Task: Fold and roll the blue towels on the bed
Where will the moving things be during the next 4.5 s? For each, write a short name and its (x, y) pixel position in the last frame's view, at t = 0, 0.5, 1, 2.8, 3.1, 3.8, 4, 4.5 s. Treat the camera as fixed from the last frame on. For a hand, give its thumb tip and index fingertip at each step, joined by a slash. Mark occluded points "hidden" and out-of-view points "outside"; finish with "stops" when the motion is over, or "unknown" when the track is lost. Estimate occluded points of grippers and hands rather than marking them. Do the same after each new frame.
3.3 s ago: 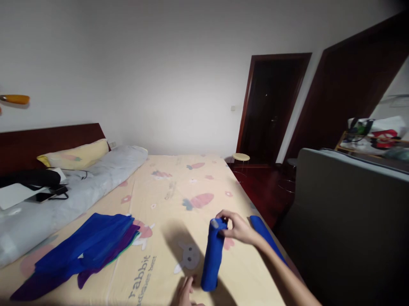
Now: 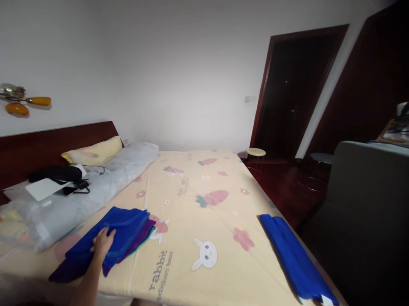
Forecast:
blue towel with white tag: (120, 235) (166, 228) (209, 256) (209, 270) (213, 271) (209, 261) (208, 260) (207, 250)

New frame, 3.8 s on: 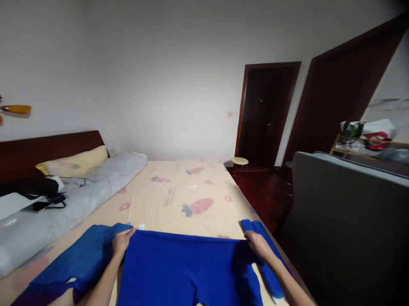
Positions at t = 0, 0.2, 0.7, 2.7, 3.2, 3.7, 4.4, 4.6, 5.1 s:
left hand: (135, 229)/(134, 231) (135, 229)/(135, 231) (146, 230)/(145, 229) unknown
right hand: (252, 242)/(245, 240) (251, 236)/(248, 238) (243, 227)/(242, 229) unknown

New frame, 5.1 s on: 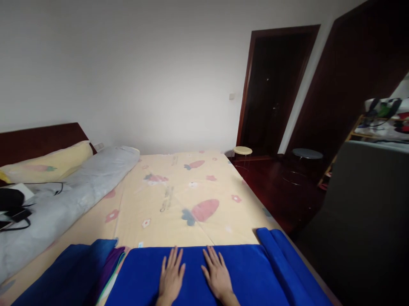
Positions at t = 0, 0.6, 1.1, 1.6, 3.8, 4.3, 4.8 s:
left hand: (180, 265)/(180, 250) (134, 260)/(127, 250) (131, 260)/(125, 250) (150, 266)/(146, 251) outside/(129, 304) unknown
right hand: (204, 265)/(204, 249) (247, 255)/(253, 244) (250, 258)/(253, 244) (248, 256)/(253, 245) unknown

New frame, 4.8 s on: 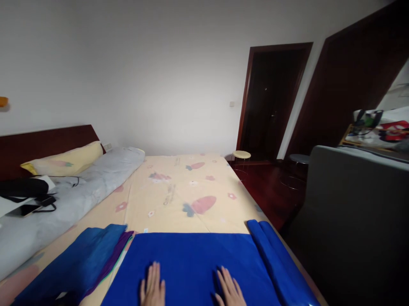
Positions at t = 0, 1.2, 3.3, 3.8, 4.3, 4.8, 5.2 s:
blue towel with white tag: (192, 271) (192, 271) (192, 271) (192, 266) (188, 254) (181, 218) (183, 223)
left hand: (161, 284)/(158, 265) (170, 251)/(171, 238) (186, 243)/(190, 240) (192, 238)/(193, 235) (181, 205)/(180, 208) (141, 197)/(139, 191) (134, 196)/(136, 193)
right hand: (215, 295)/(215, 273) (221, 246)/(223, 235) unknown

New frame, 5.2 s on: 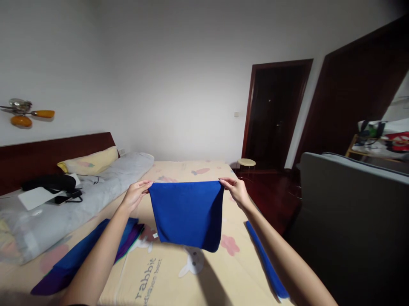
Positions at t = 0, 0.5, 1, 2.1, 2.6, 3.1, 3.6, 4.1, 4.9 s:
blue towel with white tag: (188, 213) (195, 211) (194, 209) (197, 239) (196, 267) stops
left hand: (153, 184)/(153, 183) (163, 188)/(162, 186) (164, 184)/(162, 184) (162, 257)/(165, 257) outside/(160, 304) (188, 293)/(191, 273) (191, 283)/(195, 263) (182, 269)/(186, 252) (188, 237)/(188, 227)
right hand: (220, 180)/(218, 180) (225, 182)/(225, 180) (223, 180)/(226, 183) (226, 253)/(228, 260) outside (202, 295)/(201, 274) (201, 282)/(199, 263) (200, 268)/(200, 252) (198, 239)/(198, 229)

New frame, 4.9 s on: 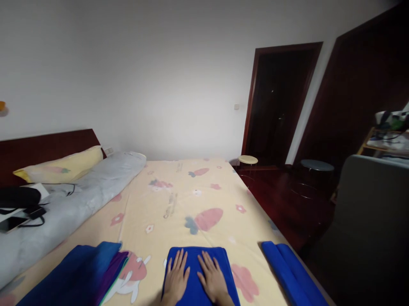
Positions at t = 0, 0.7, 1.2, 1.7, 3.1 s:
left hand: (186, 268)/(186, 252) outside outside outside outside
right hand: (199, 272)/(199, 254) outside unknown

